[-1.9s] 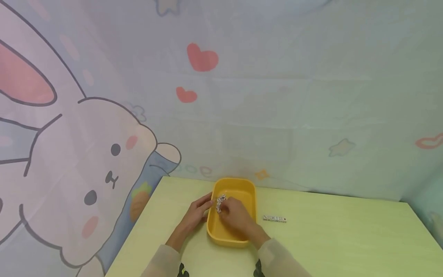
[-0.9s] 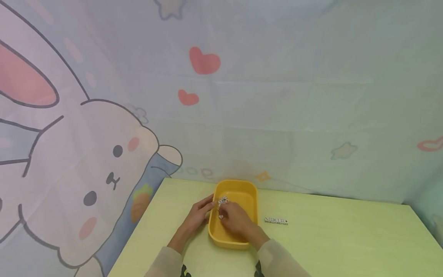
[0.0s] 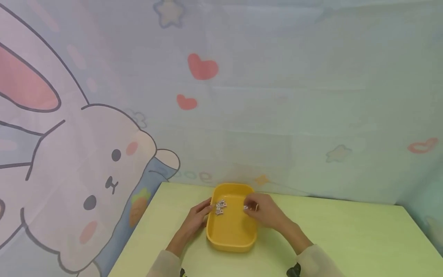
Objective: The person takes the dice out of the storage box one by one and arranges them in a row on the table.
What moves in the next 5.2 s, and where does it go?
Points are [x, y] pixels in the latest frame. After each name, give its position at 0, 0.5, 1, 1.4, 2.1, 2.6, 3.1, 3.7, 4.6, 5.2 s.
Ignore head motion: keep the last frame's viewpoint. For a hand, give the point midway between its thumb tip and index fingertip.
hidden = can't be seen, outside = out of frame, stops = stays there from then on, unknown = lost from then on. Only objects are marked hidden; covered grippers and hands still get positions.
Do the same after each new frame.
small white die: [246, 208] [285, 214] [290, 223] stops
right hand: [242, 205] [276, 210] [283, 219] [280, 219] [278, 218] [278, 217] [255, 199] [222, 202] [221, 209] [221, 210]

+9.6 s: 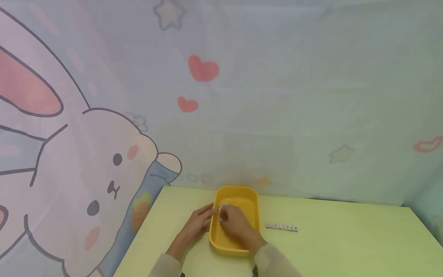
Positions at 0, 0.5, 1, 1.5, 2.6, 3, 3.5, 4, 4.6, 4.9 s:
small white die: [221, 219] [220, 223] [223, 220] [264, 205] [302, 230] stops
right hand: [220, 215] [219, 219] [222, 215] [259, 202] [295, 226] [291, 225] [291, 226] [284, 219] [235, 211] [226, 201]

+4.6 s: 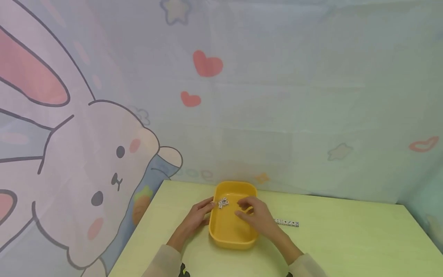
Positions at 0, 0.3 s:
right hand: [234, 204] [226, 195]

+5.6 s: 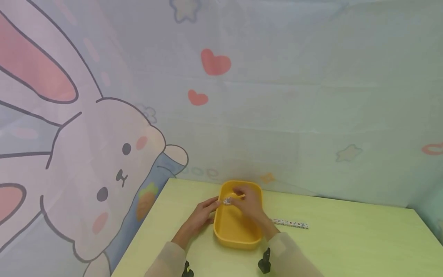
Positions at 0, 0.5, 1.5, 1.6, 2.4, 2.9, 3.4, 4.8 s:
small white die: hidden [231, 202] [232, 209] [232, 210] [234, 202] [276, 208] [303, 215] [311, 230]
right hand: [229, 191] [229, 199] [232, 205] [232, 206] [231, 200] [270, 205] [295, 212] [302, 225]

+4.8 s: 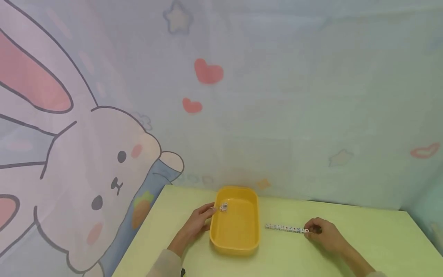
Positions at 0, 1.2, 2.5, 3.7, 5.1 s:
right hand: [297, 226] [273, 204] [222, 200] [223, 208] [224, 213]

